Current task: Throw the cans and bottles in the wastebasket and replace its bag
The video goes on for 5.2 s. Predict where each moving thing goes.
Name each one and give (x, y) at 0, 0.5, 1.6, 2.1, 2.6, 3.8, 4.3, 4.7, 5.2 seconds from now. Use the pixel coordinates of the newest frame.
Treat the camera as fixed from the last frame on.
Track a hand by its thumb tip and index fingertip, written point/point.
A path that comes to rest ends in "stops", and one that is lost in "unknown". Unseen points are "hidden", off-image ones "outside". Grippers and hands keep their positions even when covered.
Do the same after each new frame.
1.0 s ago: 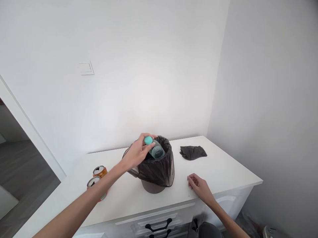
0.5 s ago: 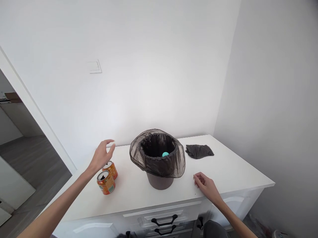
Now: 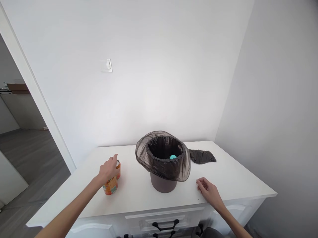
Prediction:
orange drink can: (117, 170) (157, 135) (169, 152) hidden hidden hidden hidden hidden hidden
orange drink can: (110, 186) (110, 186) (151, 136) (164, 150) (164, 150) hidden hidden hidden hidden
filled black trash bag: (163, 155) (163, 155) (163, 155) (165, 153) (165, 146) (167, 131) (169, 127) (167, 118) (134, 130)
left hand: (119, 168)/(118, 156) (155, 139)/(150, 124) (147, 134)/(143, 125) (147, 136)/(145, 135) (146, 136)/(146, 140) (143, 112)/(145, 118) (146, 101)/(148, 111) (135, 84)/(138, 95) (77, 77)/(73, 82)
right hand: (197, 181)/(198, 186) (197, 180)/(198, 186) (198, 180)/(198, 185) (197, 178)/(197, 184) (191, 141)/(193, 148) (195, 104)/(195, 107) (197, 92)/(197, 96) (208, 69)/(206, 78) (201, 50)/(204, 57)

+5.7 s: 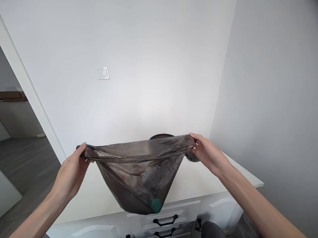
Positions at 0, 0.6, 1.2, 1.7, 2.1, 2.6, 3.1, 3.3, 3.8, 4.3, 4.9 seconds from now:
filled black trash bag: (141, 175) (144, 183) (145, 191) (154, 194) (152, 190) (154, 200) (152, 202) (151, 202) (148, 200) (147, 203) (145, 206)
left hand: (89, 144)/(88, 155) (105, 143)/(98, 157) (147, 156)/(144, 169) (150, 176)/(149, 184) (128, 161)/(123, 168) (130, 162)/(126, 166) (127, 165)/(123, 164) (128, 167)/(124, 164) (124, 166)/(119, 187) (124, 169)/(119, 185) (138, 168)/(142, 178)
right hand: (190, 134)/(190, 139) (186, 136)/(188, 150) (139, 181)/(138, 171) (136, 164)/(133, 160) (169, 147)/(173, 153) (179, 162)/(180, 164) (184, 195)/(167, 183) (164, 181)/(156, 179) (169, 166)/(163, 176) (167, 163)/(164, 172) (155, 168)/(151, 177)

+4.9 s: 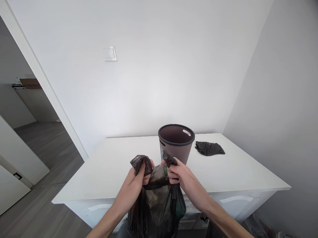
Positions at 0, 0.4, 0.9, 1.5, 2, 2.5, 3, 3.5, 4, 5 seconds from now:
filled black trash bag: (157, 202) (156, 203) (152, 202) (152, 209) (154, 200) (156, 203) (158, 201) (170, 197) (149, 192) (181, 203)
left hand: (148, 159)/(153, 170) (149, 159)/(150, 172) (154, 167)/(155, 166) (164, 175)/(165, 154) (156, 165)/(157, 175) (160, 175)/(157, 187) (156, 158)/(152, 174) (161, 150)/(167, 151) (140, 147)/(141, 148) (160, 158)/(164, 151)
right hand: (168, 160)/(163, 169) (165, 162)/(159, 174) (156, 170)/(156, 166) (165, 151)/(157, 155) (164, 150)/(154, 153) (168, 150)/(156, 165) (166, 168)/(163, 160) (168, 156)/(161, 158) (169, 165)/(159, 161) (197, 183)/(192, 185)

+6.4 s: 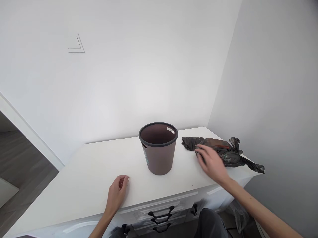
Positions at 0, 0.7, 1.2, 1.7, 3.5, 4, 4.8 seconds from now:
spare black trash bag: (190, 143) (185, 150) (185, 182) (175, 194) (155, 208) (118, 187) (169, 131)
left hand: (128, 177)/(129, 180) (126, 178)/(127, 183) (158, 180)/(157, 167) (156, 191)/(145, 205) (112, 198)/(101, 207) unknown
right hand: (199, 157)/(195, 150) (182, 160)/(181, 155) (197, 165)/(196, 166) (183, 180)/(180, 160) (246, 198)/(232, 180) (104, 202)/(92, 190) (167, 153)/(159, 134)

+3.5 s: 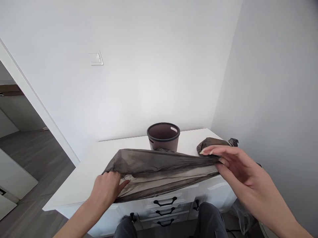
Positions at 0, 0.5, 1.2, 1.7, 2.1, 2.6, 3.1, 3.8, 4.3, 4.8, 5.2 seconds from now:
spare black trash bag: (161, 173) (142, 154) (172, 126) (168, 137) (161, 140) (160, 140) (156, 149) (154, 151) (175, 129) (189, 124) (192, 125)
small mauve wastebasket: (163, 138) (163, 138) (163, 138) (163, 138) (163, 138) (163, 138) (163, 138) (154, 156) (176, 136) (189, 131) (191, 132)
right hand: (218, 161)/(211, 153) (130, 164)/(123, 158) (170, 142)/(164, 129) (170, 132)/(171, 132) (155, 147)/(152, 143) (163, 142)/(157, 128) (172, 157)/(164, 136) (165, 153)/(162, 149) (178, 127)/(180, 128) (189, 122)/(187, 119) (178, 166)/(177, 158)

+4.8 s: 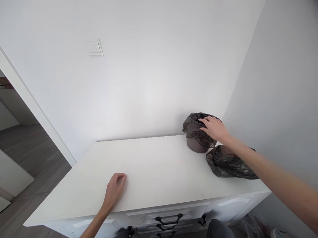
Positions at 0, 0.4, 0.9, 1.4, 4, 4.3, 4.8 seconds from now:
filled black trash bag: (230, 164) (230, 164) (230, 164) (230, 164) (179, 160) stops
right hand: (201, 127)/(199, 123) (186, 178)/(185, 167) (188, 179)/(187, 168) (189, 179)/(188, 168) (207, 168)/(202, 167) (195, 172)/(190, 177) (196, 170)/(194, 178)

